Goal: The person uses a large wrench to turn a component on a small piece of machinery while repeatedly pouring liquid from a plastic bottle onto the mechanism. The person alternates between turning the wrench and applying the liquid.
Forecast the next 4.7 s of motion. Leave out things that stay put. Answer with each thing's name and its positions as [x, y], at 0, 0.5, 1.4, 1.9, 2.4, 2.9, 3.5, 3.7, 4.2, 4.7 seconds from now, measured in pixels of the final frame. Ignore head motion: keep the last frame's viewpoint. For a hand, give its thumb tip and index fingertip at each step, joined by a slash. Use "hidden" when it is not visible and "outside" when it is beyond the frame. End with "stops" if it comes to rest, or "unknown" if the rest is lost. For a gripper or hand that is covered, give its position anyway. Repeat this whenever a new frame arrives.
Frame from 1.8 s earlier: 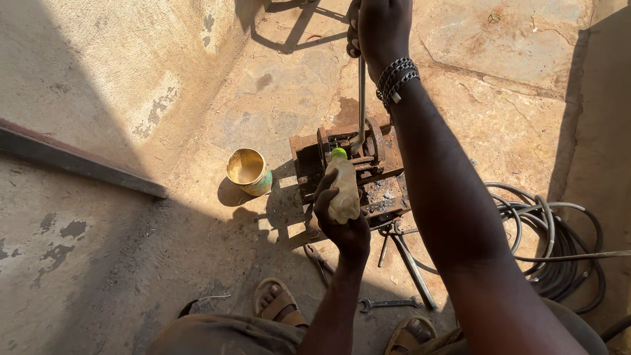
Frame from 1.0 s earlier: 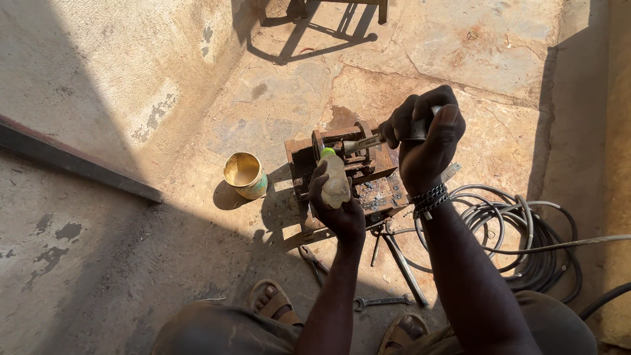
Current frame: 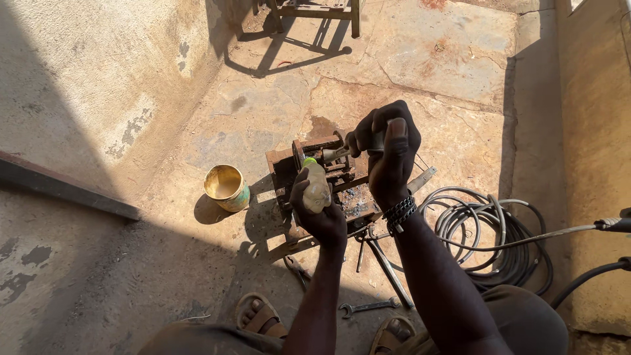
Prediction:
large steel ring wrench: [350, 149] [333, 88] [335, 84] [349, 122] [347, 127] [347, 97] [346, 159] [349, 102] [352, 170] [344, 78]
plastic bottle with green cap: [314, 185] [316, 184] [326, 186] [328, 186] [329, 185] [334, 178] [332, 186] [334, 180] [330, 185] [335, 185]
left hand: [322, 188]/[307, 179] [324, 184]/[309, 177] [335, 189]/[323, 182] [343, 196]/[331, 184] [340, 192]/[327, 177] [344, 186]/[336, 173] [341, 191]/[332, 177] stops
right hand: [406, 122]/[379, 129] outside/[335, 22] outside/[349, 13] [424, 61]/[394, 88] [416, 69]/[391, 94] [397, 1]/[378, 32] [420, 126]/[395, 138] [399, 12]/[380, 42] [426, 156]/[401, 163] outside/[361, 11]

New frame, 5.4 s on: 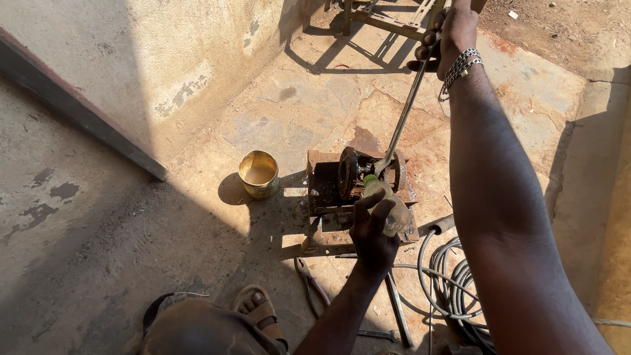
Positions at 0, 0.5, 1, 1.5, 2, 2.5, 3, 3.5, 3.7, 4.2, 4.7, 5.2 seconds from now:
large steel ring wrench: [414, 91] [411, 219] [427, 199] [411, 161] [401, 103] [406, 108] [412, 106] [428, 118] [432, 171] [424, 121] [442, 133] [447, 157]
plastic bottle with green cap: [387, 204] [387, 197] [383, 205] [374, 208] [375, 208] [377, 208] [376, 208] [379, 207] [380, 207] [384, 209] [383, 208] [388, 204]
left hand: [387, 218]/[391, 202] [396, 209]/[394, 193] [386, 213]/[386, 200] [383, 211]/[371, 202] [383, 214]/[370, 202] [386, 211]/[372, 203] [386, 212]/[373, 203] [388, 212]/[379, 203] [382, 216]/[381, 203] [385, 217]/[386, 205] [388, 218]/[390, 206] [395, 216]/[396, 201]
right hand: outside/[444, 27] [487, 261]/[451, 253] [520, 223]/[483, 218] [475, 103]/[448, 129] outside/[426, 32] outside/[427, 28] outside/[447, 37] [506, 24]/[474, 61] [534, 139]/[491, 157] [501, 29]/[470, 67] [546, 64]/[501, 91] [571, 116]/[514, 139]

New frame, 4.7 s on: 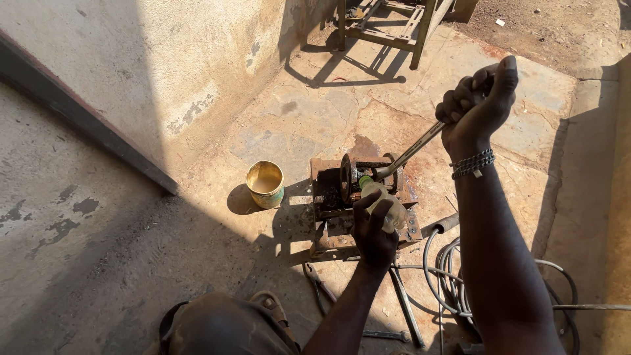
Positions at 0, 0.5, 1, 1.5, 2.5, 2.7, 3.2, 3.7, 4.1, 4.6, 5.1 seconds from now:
large steel ring wrench: [432, 131] [438, 153] [433, 135] [434, 162] [435, 148] stops
plastic bottle with green cap: [383, 204] [387, 200] [385, 206] [390, 200] [287, 194] [295, 201] [296, 200] [298, 201] [298, 199] [298, 199] [287, 214]
left hand: [388, 214]/[389, 202] [395, 212]/[394, 197] [387, 212]/[391, 198] [396, 214]/[398, 198] [286, 190]/[271, 189] [288, 197]/[276, 199] [292, 192]/[281, 198] [296, 193]/[284, 198] [296, 195]/[283, 200] [295, 195]/[283, 202] [273, 212]/[285, 205]
right hand: [517, 62]/[482, 89] [544, 106]/[498, 131] [522, 62]/[486, 92] [543, 127]/[494, 146] [545, 92]/[497, 116] [549, 92]/[500, 113] [552, 91]/[503, 116] [553, 92]/[504, 118] [552, 90]/[503, 116] [551, 92]/[503, 114] [543, 88]/[495, 114]

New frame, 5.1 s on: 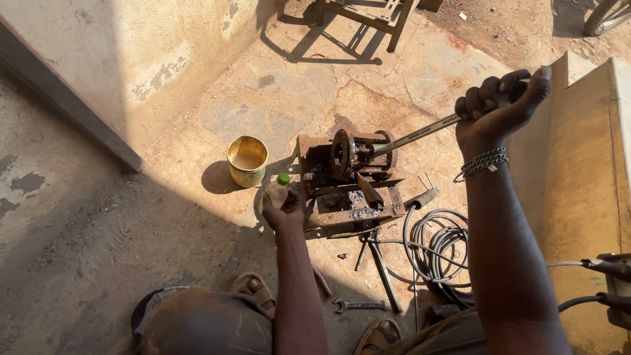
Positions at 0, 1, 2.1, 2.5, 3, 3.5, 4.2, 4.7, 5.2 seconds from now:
large steel ring wrench: [442, 124] [447, 125] [450, 128] [450, 129] [450, 139] [449, 191] [429, 173] [440, 104] [407, 99]
plastic bottle with green cap: [278, 192] [247, 223] stops
small pointed metal wedge: hidden hidden hidden [381, 205] [367, 176] hidden hidden hidden [371, 174]
left hand: [261, 190]/[273, 183] [246, 202]/[249, 202] unknown
right hand: [554, 71]/[503, 94] [528, 71]/[491, 94] [525, 71]/[489, 95] [524, 72]/[488, 96] [535, 105]/[499, 118] [509, 231]/[487, 226] [447, 189]/[424, 198] [487, 54]/[454, 85] [445, 39]/[420, 67]

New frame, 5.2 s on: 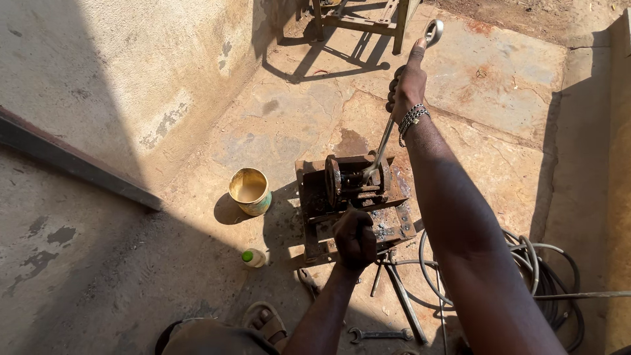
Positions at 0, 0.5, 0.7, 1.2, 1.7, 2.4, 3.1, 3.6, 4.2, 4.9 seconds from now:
large steel ring wrench: [394, 113] [389, 112] [387, 112] [391, 111] [410, 167] [399, 220] [399, 125] [391, 113] [380, 107] [377, 108]
right hand: [425, 44]/[404, 77] [413, 40]/[397, 76] [406, 43]/[394, 77] [402, 51]/[397, 80] [448, 139]/[435, 162] [407, 249]/[416, 250] [419, 67]/[413, 100] [403, 48]/[399, 81] [379, 49]/[380, 89] [377, 50]/[379, 87]

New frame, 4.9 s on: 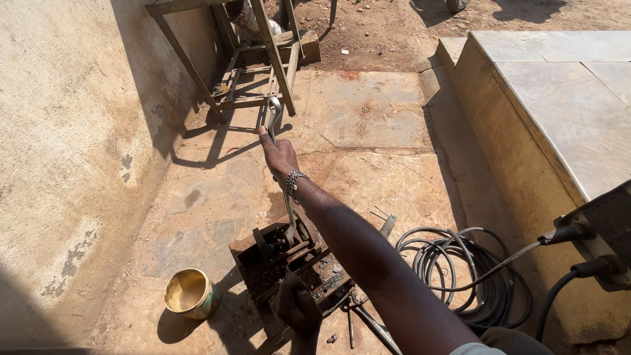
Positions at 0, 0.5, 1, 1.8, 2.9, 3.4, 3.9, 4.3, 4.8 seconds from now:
large steel ring wrench: [280, 173] [286, 172] [283, 176] [284, 174] [293, 187] [318, 230] [336, 267] [338, 268] [350, 268]
small pointed metal wedge: [289, 270] [293, 269] [291, 270] [291, 270] [291, 270] [292, 269] [292, 268] [272, 315] [271, 320]
left hand: [300, 288]/[304, 291] [304, 285]/[307, 288] [304, 285]/[307, 288] [302, 284]/[305, 288] [302, 287]/[306, 288] [300, 286]/[305, 285] [300, 284]/[305, 285] [296, 323]/[263, 320] [233, 352]/outside
right hand: [260, 128]/[275, 156] [266, 131]/[275, 149] [277, 120]/[282, 147] [277, 118]/[281, 145] [288, 144]/[287, 163] [331, 229]/[331, 232] [341, 304]/[355, 295] [338, 298]/[336, 279] [388, 317]/[368, 282]

